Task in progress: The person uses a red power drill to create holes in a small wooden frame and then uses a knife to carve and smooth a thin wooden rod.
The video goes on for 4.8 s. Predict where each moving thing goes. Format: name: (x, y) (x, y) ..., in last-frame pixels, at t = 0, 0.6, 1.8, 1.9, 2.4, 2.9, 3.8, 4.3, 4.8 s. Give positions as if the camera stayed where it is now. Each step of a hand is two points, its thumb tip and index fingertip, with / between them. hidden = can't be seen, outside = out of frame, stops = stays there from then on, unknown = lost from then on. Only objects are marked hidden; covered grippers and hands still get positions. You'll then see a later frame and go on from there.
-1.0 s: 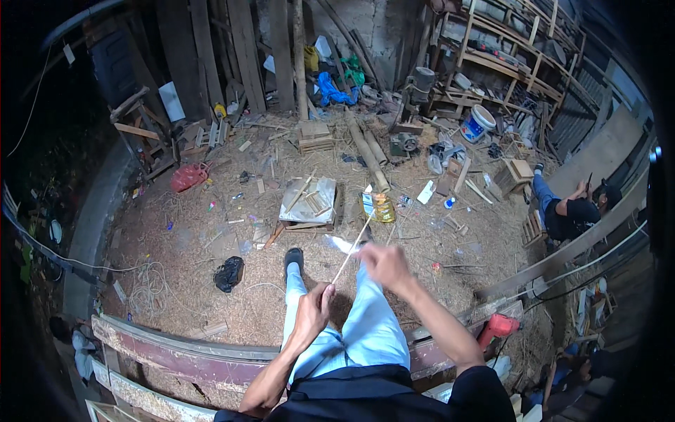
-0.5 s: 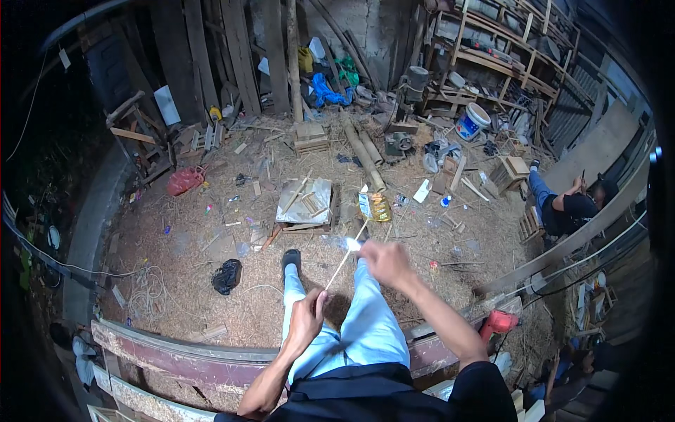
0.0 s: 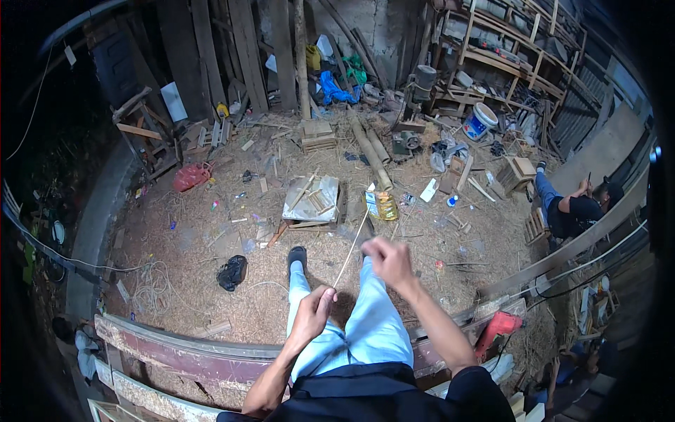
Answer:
thin wooden rod: (349, 253) (345, 243) (345, 255) (342, 245) (335, 262) (344, 282) (346, 275) (343, 278) (349, 291)
metal carving knife: (361, 243) (339, 260) (342, 251) (365, 224) (378, 214) (384, 211) (335, 292) (393, 215) (368, 231)
left hand: (330, 289)/(335, 301) (330, 278)/(332, 287) (324, 287)/(325, 297) (322, 287)/(323, 297) (316, 299)/(317, 306) (335, 307)/(342, 292) (336, 303)/(342, 284) (332, 305)/(338, 286) (343, 312)/(346, 291)
right hand: (360, 255)/(362, 256) (352, 263)/(357, 262) (362, 241)/(364, 243) (366, 235)/(366, 239) (373, 225)/(366, 235) (367, 237)/(359, 243) (350, 278)/(371, 281) (393, 223)/(390, 238) (379, 253)/(364, 257)

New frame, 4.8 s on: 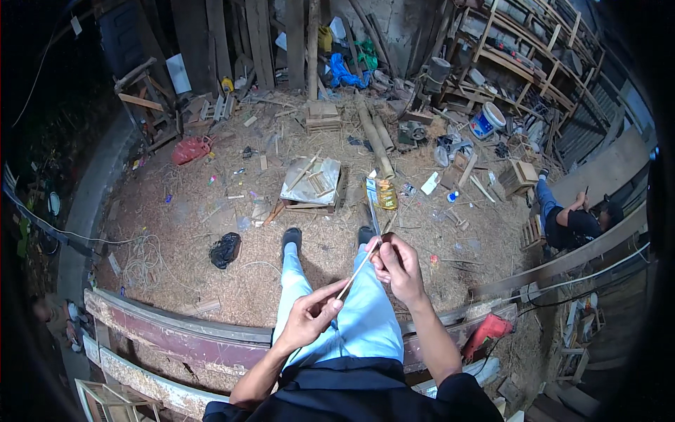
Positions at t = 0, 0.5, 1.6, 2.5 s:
thin wooden rod: (349, 282) (350, 266) stops
metal carving knife: (376, 222) (343, 280) (334, 285) (389, 201)
left hand: (341, 303)/(345, 281) (334, 299)/(343, 279) (335, 287)/(346, 270) (329, 293)/(337, 275)
right hand: (385, 246)/(367, 248) (359, 273)/(368, 271) (352, 283)/(359, 275) (394, 213)/(394, 218)

